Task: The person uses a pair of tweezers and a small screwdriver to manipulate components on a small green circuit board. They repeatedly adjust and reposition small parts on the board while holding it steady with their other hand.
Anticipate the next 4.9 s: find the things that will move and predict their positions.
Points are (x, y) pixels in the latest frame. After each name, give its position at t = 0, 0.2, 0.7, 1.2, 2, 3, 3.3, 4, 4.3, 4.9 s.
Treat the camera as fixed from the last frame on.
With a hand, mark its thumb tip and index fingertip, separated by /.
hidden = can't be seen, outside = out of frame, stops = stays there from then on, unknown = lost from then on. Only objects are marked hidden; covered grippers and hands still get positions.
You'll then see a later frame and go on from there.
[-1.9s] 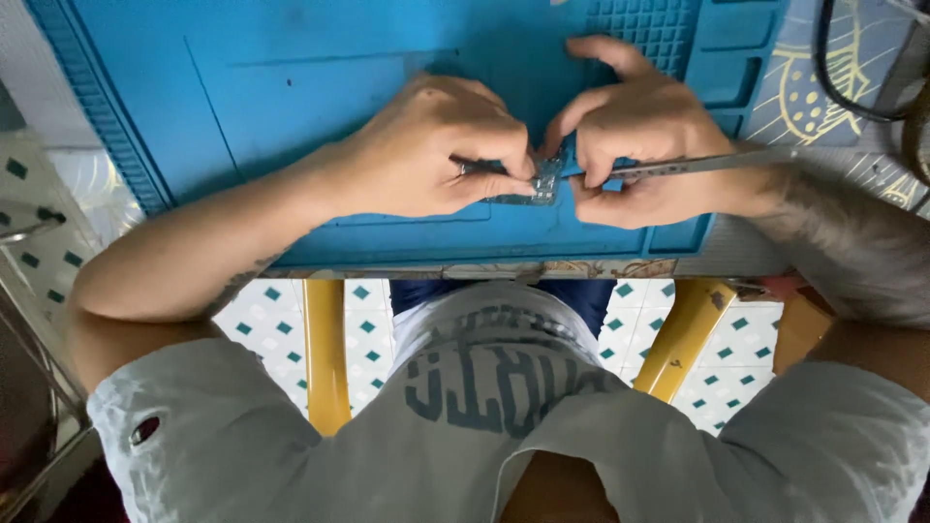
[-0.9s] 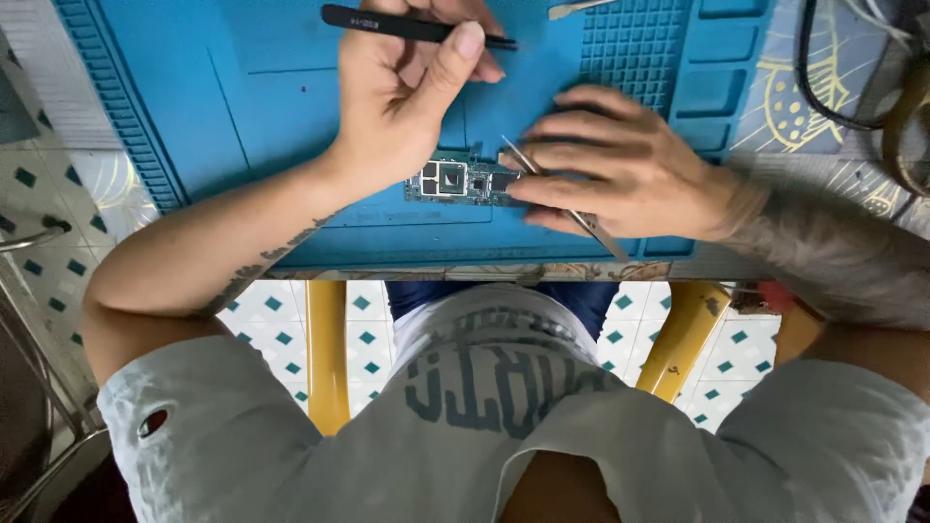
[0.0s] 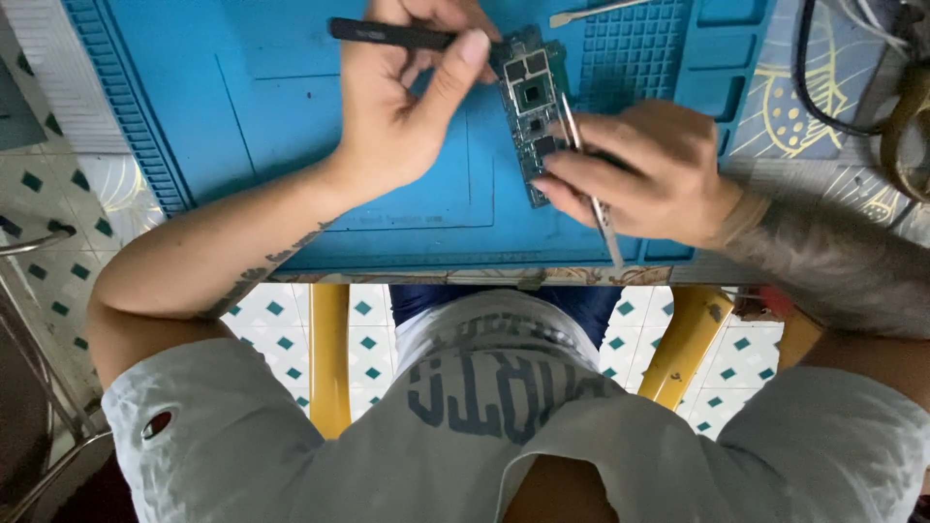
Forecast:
small green circuit board: (535, 119) (530, 115) (510, 98) (515, 93) (509, 129) (519, 131) (522, 130) (521, 127) (513, 120) (511, 134)
black tweezers: (416, 38) (440, 60) (447, 65) (444, 60) (468, 68) (474, 105) (476, 98) (462, 69) (487, 120) (473, 112)
silver perforated tweezers: (590, 185) (578, 203) (556, 231) (562, 208) (575, 208) (621, 148) (624, 152) (686, 112) (696, 120) (679, 97)
left hand: (476, 47)/(468, 35) (497, 80)/(489, 67) (502, 86)/(498, 69) (497, 76)/(493, 55) (508, 93)/(517, 76) (537, 133)/(519, 111) (537, 127)/(514, 111) (533, 90)/(509, 69) (546, 163)/(532, 134) (536, 125)/(510, 106)
right hand: (540, 180)/(558, 158) (531, 208)/(546, 185) (522, 228)/(508, 219) (517, 198)/(521, 189) (520, 202)/(529, 192) (559, 122)/(576, 114) (560, 130)/(573, 121) (619, 70)/(617, 63) (604, 82)/(630, 83) (637, 79)/(614, 36)

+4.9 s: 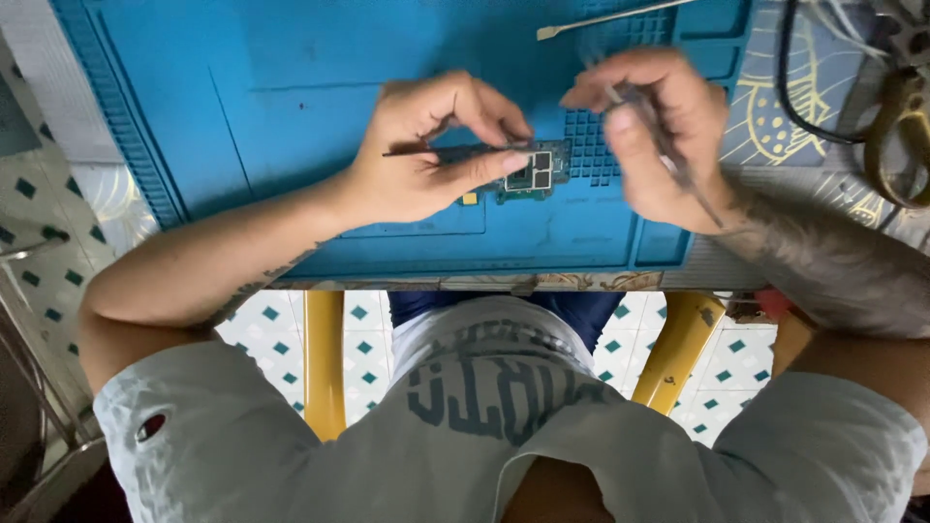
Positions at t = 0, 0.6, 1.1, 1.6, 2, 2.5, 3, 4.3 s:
silver perforated tweezers: (657, 138) (661, 149) (651, 176) (648, 177) (650, 178) (649, 177) (645, 179) (655, 174)
left hand: (521, 164)/(495, 145) (530, 177)/(515, 160) (521, 166)/(501, 160) (500, 162)/(486, 156) (508, 161)/(484, 156) (505, 162)/(481, 156) stops
right hand: (616, 122)/(595, 78) (590, 127)/(614, 105) (564, 181)/(582, 164) (558, 179)/(560, 163) (563, 181)/(563, 165) (566, 181)/(561, 163) (565, 183)/(561, 166) (559, 171)/(576, 159)

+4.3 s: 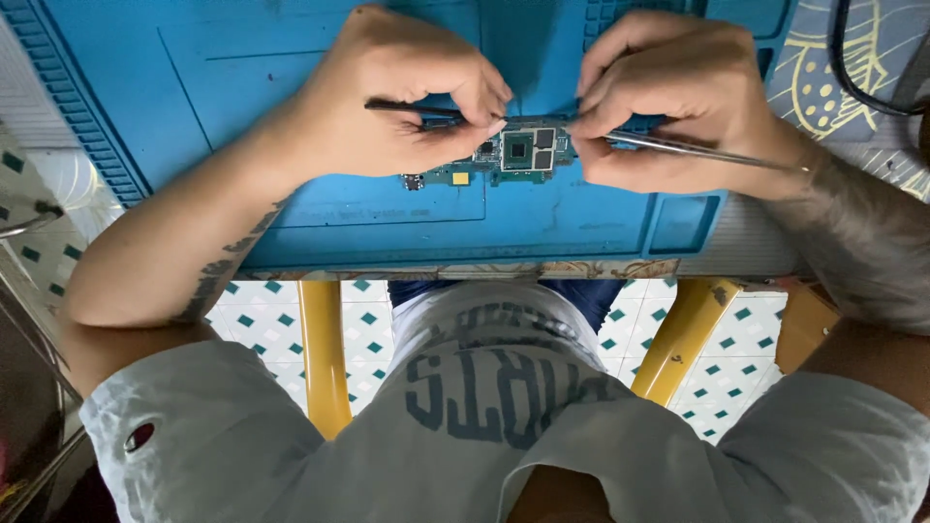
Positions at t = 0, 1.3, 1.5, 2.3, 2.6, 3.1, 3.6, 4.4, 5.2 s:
silver perforated tweezers: (680, 148) (679, 150) (674, 149) (663, 159) (673, 160) (678, 142) stops

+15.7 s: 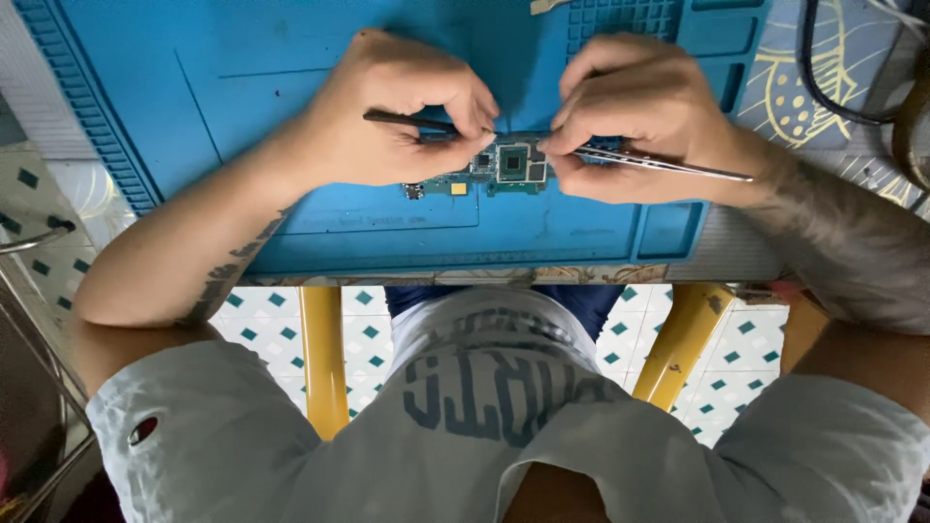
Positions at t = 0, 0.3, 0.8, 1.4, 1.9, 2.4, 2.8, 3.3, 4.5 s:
silver perforated tweezers: (645, 161) (656, 154) (661, 157) (662, 154) (654, 164) (657, 155) (653, 157) (654, 159) (667, 162)
right hand: (538, 152)/(554, 147) (548, 148)/(564, 143) (548, 153)/(565, 146) (547, 149)/(568, 146) (543, 158)/(565, 147) (546, 146)/(563, 143) (544, 149)/(564, 145) (543, 149)/(563, 145) (555, 149)/(577, 148)

